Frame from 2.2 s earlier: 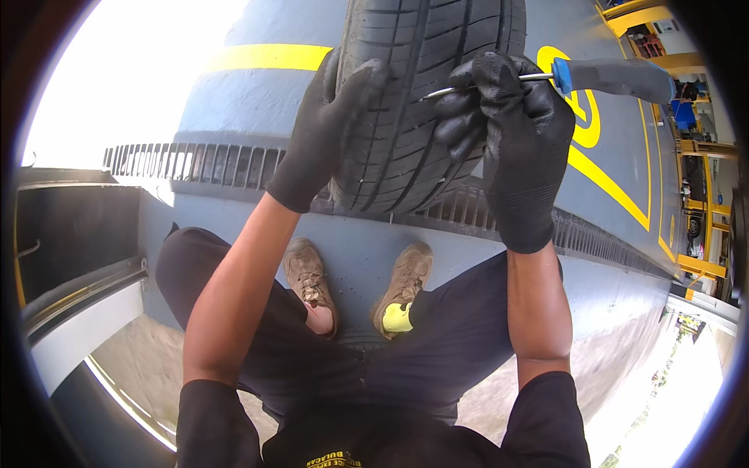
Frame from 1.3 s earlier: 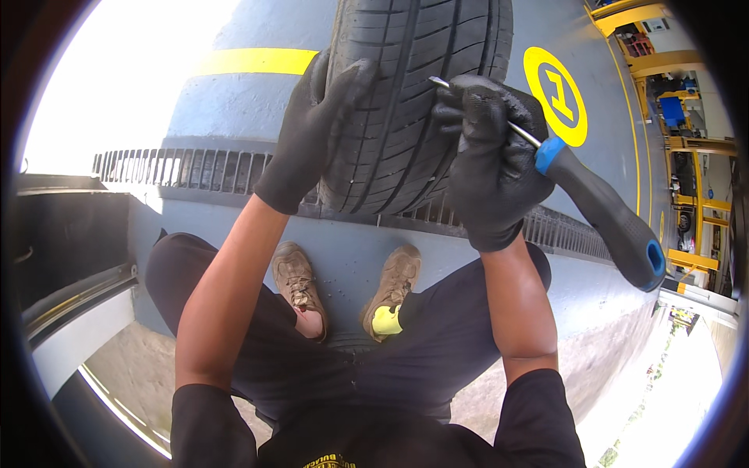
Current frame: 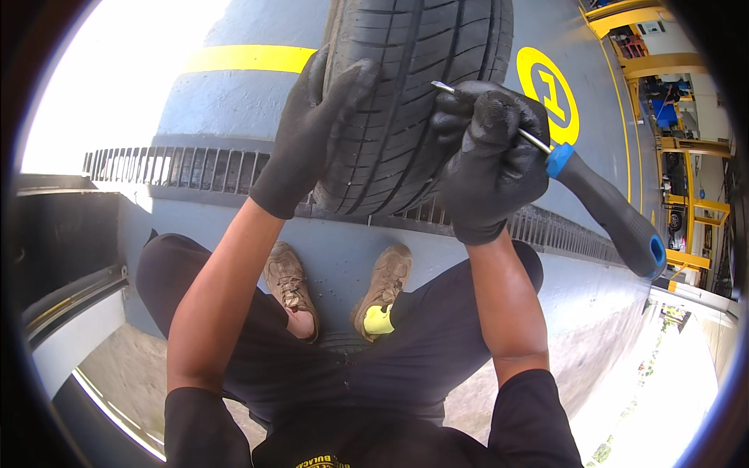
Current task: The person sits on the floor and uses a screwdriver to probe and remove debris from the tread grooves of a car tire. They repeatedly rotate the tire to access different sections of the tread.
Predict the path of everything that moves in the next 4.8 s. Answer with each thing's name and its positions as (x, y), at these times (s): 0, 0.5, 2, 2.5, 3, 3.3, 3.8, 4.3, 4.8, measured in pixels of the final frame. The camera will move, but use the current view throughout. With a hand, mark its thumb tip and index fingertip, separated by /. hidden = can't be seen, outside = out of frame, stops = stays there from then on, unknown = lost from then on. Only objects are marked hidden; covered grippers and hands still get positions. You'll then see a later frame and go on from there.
black car tire: (410, 99) (405, 97) (410, 112) (410, 112) (412, 109) (410, 112) (404, 113) (412, 112) (401, 115)
screwdriver with black and blue handle: (559, 160) (533, 183) (567, 142) (573, 97) (574, 102) (541, 149) (567, 85) (551, 151) (559, 81)
left hand: (369, 79)/(357, 51) (370, 79)/(360, 52) (372, 83)/(369, 57) (366, 81)/(367, 58) (364, 80)/(366, 56) (370, 80)/(372, 59) (363, 85)/(360, 56) (376, 84)/(373, 56) (351, 88)/(349, 55)
right hand: (485, 103)/(471, 88) (461, 110)/(451, 94) (496, 94)/(473, 86) (504, 63)/(471, 62) (509, 69)/(474, 69) (475, 95)/(461, 77) (494, 68)/(457, 75) (464, 107)/(456, 89) (490, 64)/(452, 76)

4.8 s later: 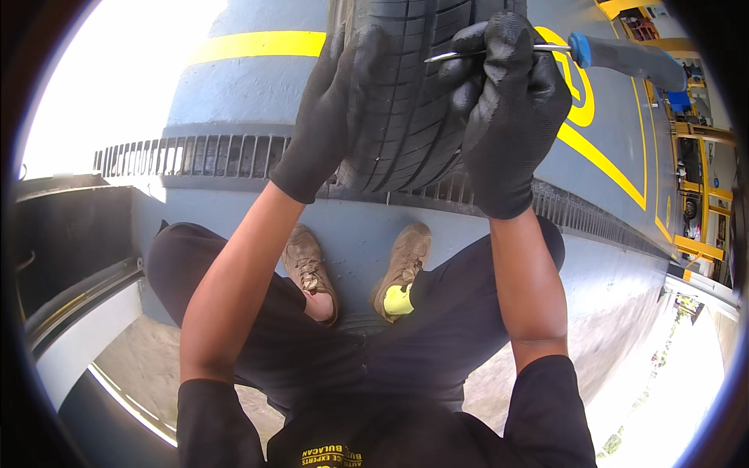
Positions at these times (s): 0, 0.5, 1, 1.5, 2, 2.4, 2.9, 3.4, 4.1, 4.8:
black car tire: (419, 88) (426, 68) outside (445, 9) (434, 18) (441, 24) (444, 22) (440, 21) (431, 26) (436, 32)
screwdriver with black and blue handle: (579, 50) (598, 103) (449, 142) (180, 35) (234, 82) (221, 82) (218, 79) (270, 79) (213, 90) (257, 127)
left hand: (367, 61)/(363, 30) (338, 50)/(349, 30) (425, 156)/(459, 99) (205, 33)/outside (271, 66)/(267, 47) (257, 59)/(259, 42) (240, 63)/(254, 51) (277, 70)/(299, 62) (247, 65)/(256, 47) (288, 88)/(289, 68)
right hand: (510, 32)/(472, 44) (533, 49)/(511, 41) (411, 108)/(422, 51) (455, 1)/outside outside outside outside outside outside outside

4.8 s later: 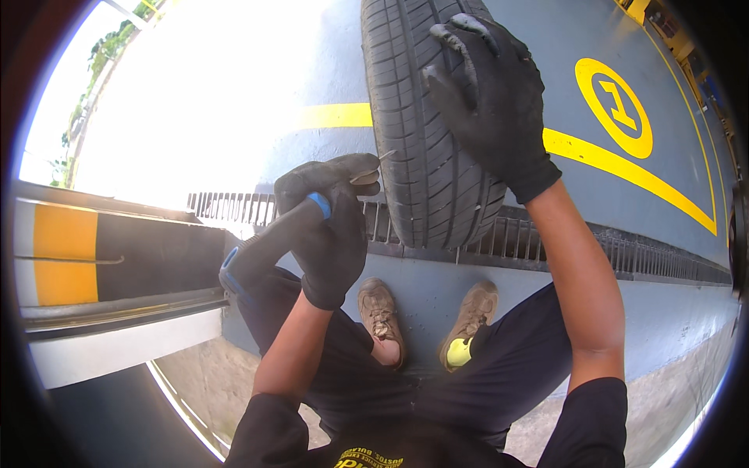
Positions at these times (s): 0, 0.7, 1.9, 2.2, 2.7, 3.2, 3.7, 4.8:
black car tire: (433, 121) (432, 124) (428, 131) (425, 127) (423, 134) (425, 140) (427, 145) (421, 145)
screwdriver with black and blue handle: (318, 206) (290, 191) (323, 165) (270, 168) (285, 187) (317, 212) (311, 165) (297, 213)
left hand: (337, 180)/(334, 167) (312, 170)/(311, 156) (333, 169)/(345, 155) (309, 168)/(301, 155) (306, 169)/(307, 161) (341, 188)/(334, 176) (310, 160)/(320, 144) (321, 183)/(321, 169)
right hand: (437, 73)/(445, 28) (440, 74)/(452, 29) (434, 82)/(446, 29) (428, 78)/(436, 32) (435, 81)/(443, 31) (433, 81)/(445, 32) (435, 82)/(446, 35) (425, 85)/(439, 35)

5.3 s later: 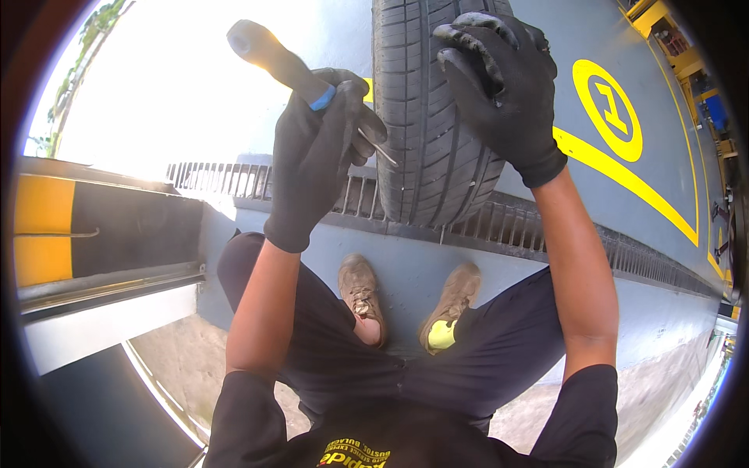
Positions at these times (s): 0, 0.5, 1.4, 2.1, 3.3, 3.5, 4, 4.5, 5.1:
black car tire: (438, 108) (446, 117) (452, 130) (450, 139) (454, 140) (455, 141) (451, 132) (454, 101) (451, 86)
screwdriver with black and blue handle: (322, 98) (534, 84) (550, 109) (533, 89) (523, 136) (544, 106) (529, 80) (531, 82) (513, 115)
left hand: (359, 92)/(369, 94) (401, 93)/(368, 42) (432, 114)/(416, 93) (428, 126)/(411, 103) (405, 120)/(404, 92) (405, 110)/(403, 94) (407, 124)/(399, 92) (376, 106)/(397, 99) (423, 125)/(398, 89)
right hand: (452, 57)/(461, 29) (544, 73)/(537, 45) (583, 79)/(615, 78) (560, 58)/(555, 50) (579, 109)/(584, 98) (585, 103)/(593, 87) (530, 54)/(541, 58) (534, 50)/(539, 55) (545, 73)/(551, 89)

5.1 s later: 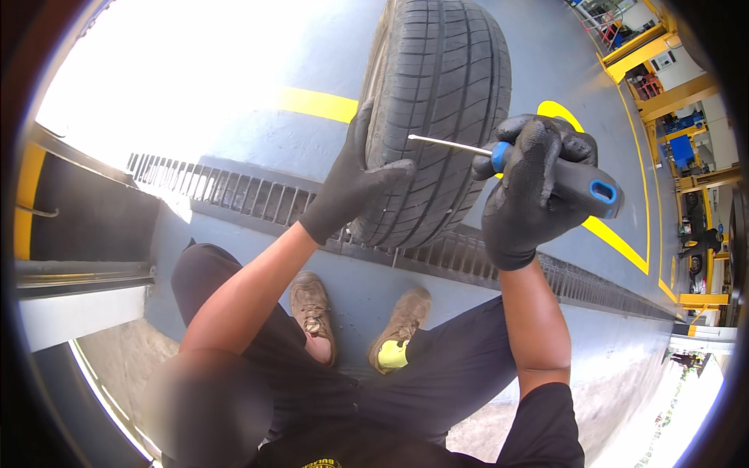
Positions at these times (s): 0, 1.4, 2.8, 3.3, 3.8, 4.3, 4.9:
black car tire: (433, 117) (426, 138) (429, 146) (427, 148) (435, 159) (430, 164) (426, 164)
screwdriver with black and blue handle: (500, 156) (475, 226) (519, 178) (508, 166) (569, 185) (553, 166) (555, 168)
left hand: (403, 152)/(380, 112) (427, 177)/(389, 120) (431, 183)/(394, 126) (427, 179)/(392, 125) (417, 173)/(398, 136) (402, 170)/(393, 141) (382, 176)/(403, 149)
right hand: (536, 125)/(537, 138) (470, 214)/(465, 213) (522, 151)/(482, 154) (521, 142)/(466, 144) (580, 157)/(552, 146) (565, 126)/(543, 144) (535, 146)/(551, 165)

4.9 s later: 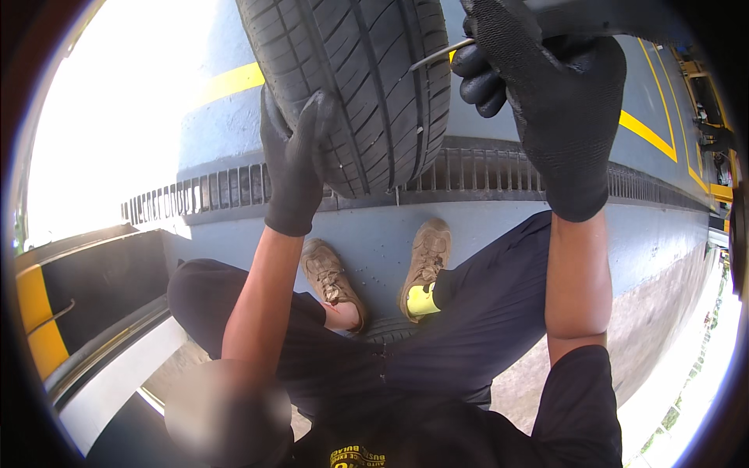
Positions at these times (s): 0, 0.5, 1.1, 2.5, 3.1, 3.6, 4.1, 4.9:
screwdriver with black and blue handle: (521, 26) (515, 69) (516, 110) (542, 62) (538, 98) (543, 98) (483, 54) (532, 99)
left hand: (311, 124)/(318, 84) (318, 106)/(308, 73) (320, 96)/(304, 68) (309, 111)/(309, 84) (304, 99)/(297, 73) (301, 96)/(302, 77) (314, 108)/(310, 76) (308, 106)/(298, 75)
right hand: (469, 0)/(512, 24) (516, 19)/(507, 32) (465, 93)/(468, 89) (555, 23)/(524, 41) (483, 81)/(488, 85) (530, 60)/(512, 82) (461, 50)/(470, 59) (477, 87)/(487, 87)

